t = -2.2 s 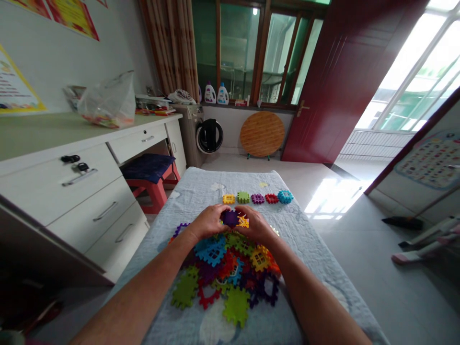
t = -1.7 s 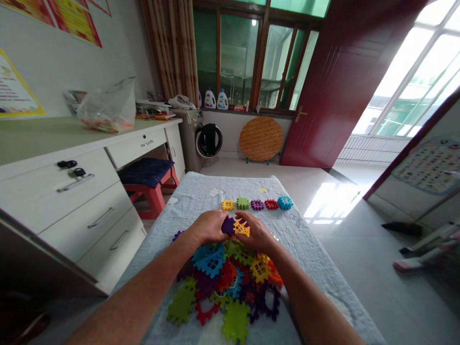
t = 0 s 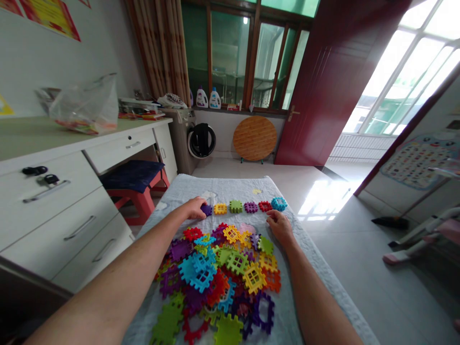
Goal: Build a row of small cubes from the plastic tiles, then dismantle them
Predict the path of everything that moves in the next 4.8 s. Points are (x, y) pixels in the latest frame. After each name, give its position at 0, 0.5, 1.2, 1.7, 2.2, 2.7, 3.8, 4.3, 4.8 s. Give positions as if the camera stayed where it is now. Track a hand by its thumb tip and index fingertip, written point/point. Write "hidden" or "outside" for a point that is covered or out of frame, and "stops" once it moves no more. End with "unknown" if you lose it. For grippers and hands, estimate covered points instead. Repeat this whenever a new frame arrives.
purple plastic tile: (255, 241) (255, 241) (255, 241) hidden hidden hidden (258, 219) (245, 222) (246, 223)
yellow window tile: (231, 233) (231, 233) (231, 233) (231, 233) (241, 226) (241, 231) stops
left hand: (203, 218)/(207, 208) (203, 217)/(207, 210) (200, 216)/(204, 197) (185, 240)/(187, 231) (176, 240)/(178, 234) (175, 240)/(178, 234) (177, 241)/(178, 235) stops
right hand: (270, 219)/(266, 215) (270, 219)/(266, 215) (269, 218)/(266, 215) (230, 241)/(231, 234) (251, 225)/(245, 220) (250, 238)/(249, 225) (250, 225)/(256, 214) (251, 223)/(248, 215) (245, 229)/(246, 216)

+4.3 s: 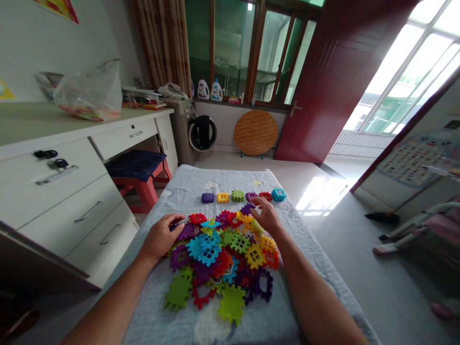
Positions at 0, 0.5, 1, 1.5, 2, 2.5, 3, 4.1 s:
purple plastic tile: (247, 209) (248, 210) (227, 216) (201, 191) (208, 194) stops
left hand: (184, 223)/(184, 219) (186, 222)/(188, 217) (227, 226)/(231, 208) (200, 198)/(203, 185) (202, 201)/(210, 191) (206, 201)/(211, 187) (230, 222)/(237, 214) (201, 215)/(204, 212)
right hand: (253, 210)/(250, 203) (246, 216)/(248, 204) (233, 224)/(230, 205) (261, 205)/(259, 198) (262, 209)/(260, 206) (261, 209)/(258, 206) (250, 212)/(248, 216) (261, 228)/(256, 220)

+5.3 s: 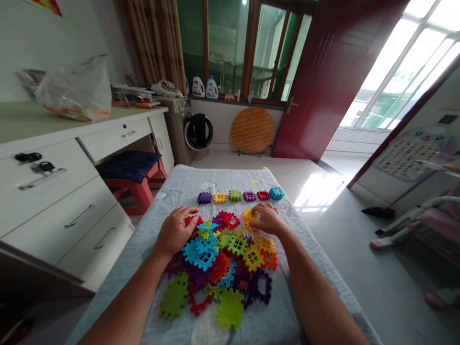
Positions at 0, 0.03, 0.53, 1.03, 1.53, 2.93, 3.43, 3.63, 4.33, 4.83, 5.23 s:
yellow window tile: (249, 217) (249, 217) (251, 220) (251, 221) (236, 226) (213, 196) (222, 195) stops
green plastic tile: (268, 216) (268, 216) (268, 216) (268, 216) (268, 216) (268, 216) (268, 216) (268, 216) (266, 215) (251, 217) hidden
left hand: (196, 216)/(199, 212) (196, 216)/(199, 212) (196, 216)/(199, 213) (196, 215)/(198, 212) (233, 234)/(242, 214) (213, 205)/(214, 194) (219, 203)/(220, 195) (217, 204)/(219, 198) (217, 205)/(220, 190) (187, 219)/(186, 216) (188, 220)/(189, 218)
right hand: (253, 222)/(252, 214) (251, 223)/(252, 215) (247, 227)/(256, 218) (249, 225)/(251, 216) (239, 218)/(234, 218) (260, 199)/(259, 196) (268, 205)/(266, 205) (268, 205)/(266, 206) (265, 221)/(264, 213) (243, 222)/(242, 211) (235, 222)/(233, 225)

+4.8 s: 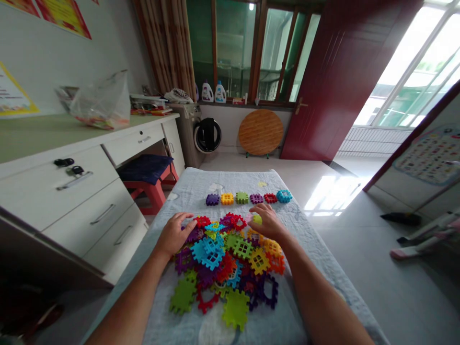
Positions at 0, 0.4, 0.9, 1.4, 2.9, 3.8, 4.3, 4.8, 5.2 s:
red window tile: (238, 222) (241, 227) (247, 223) (248, 225) (247, 208) (269, 196) stops
red frame tile: (202, 221) (202, 221) (202, 221) (222, 216) (222, 216) (222, 216) (222, 216) (222, 216) (222, 221)
left hand: (196, 220)/(195, 216) (197, 220)/(197, 219) (203, 226)/(201, 219) (213, 230)/(215, 216) (202, 219)/(201, 213) (200, 219)/(200, 214) (199, 219)/(199, 214) (202, 221)/(201, 215) (203, 224)/(204, 219)
right hand: (249, 224)/(248, 213) (242, 223)/(239, 226) (248, 219)/(244, 212) (253, 232)/(243, 218) (250, 217)/(246, 200) (274, 203)/(265, 189) (271, 203)/(262, 192) (261, 205)/(255, 190) (231, 222)/(231, 217)

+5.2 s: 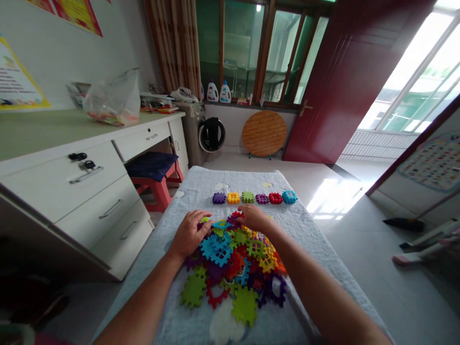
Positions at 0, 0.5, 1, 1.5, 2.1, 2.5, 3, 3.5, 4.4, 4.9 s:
red frame tile: (236, 218) (247, 214) (248, 218) (254, 215) (265, 217) stops
yellow frame tile: (261, 235) (261, 235) (261, 235) (261, 235) (261, 235) (261, 235) (261, 235) (263, 233) (266, 232) (269, 229)
left hand: (212, 221)/(213, 217) (209, 218)/(210, 216) (206, 217)/(206, 214) (200, 214)/(201, 212) (202, 215)/(202, 213) stops
right hand: (238, 220)/(238, 216) (249, 219)/(249, 214) (250, 224)/(250, 216) (256, 222)/(252, 210) (265, 220)/(264, 211) (269, 217)/(268, 212) (283, 256)/(274, 239) (265, 242)/(257, 227) (268, 241)/(262, 221) (268, 238)/(264, 221)

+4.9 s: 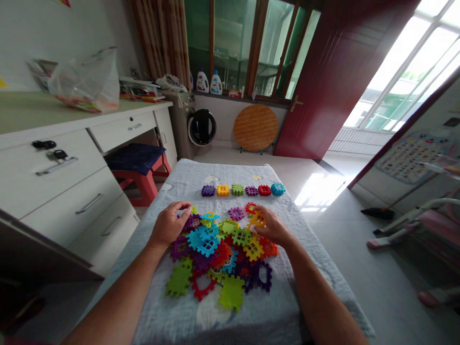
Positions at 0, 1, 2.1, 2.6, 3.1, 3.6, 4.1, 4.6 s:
yellow frame tile: (257, 219) (255, 218) (224, 204) (223, 206) (224, 192) (223, 189) (221, 189) hidden
right hand: (256, 228)/(252, 212) (255, 226)/(251, 205) (223, 211)/(222, 198) (221, 212)/(221, 198) (223, 200)/(221, 186) (222, 196)/(221, 181) (223, 197)/(217, 178) (210, 198)/(207, 181)

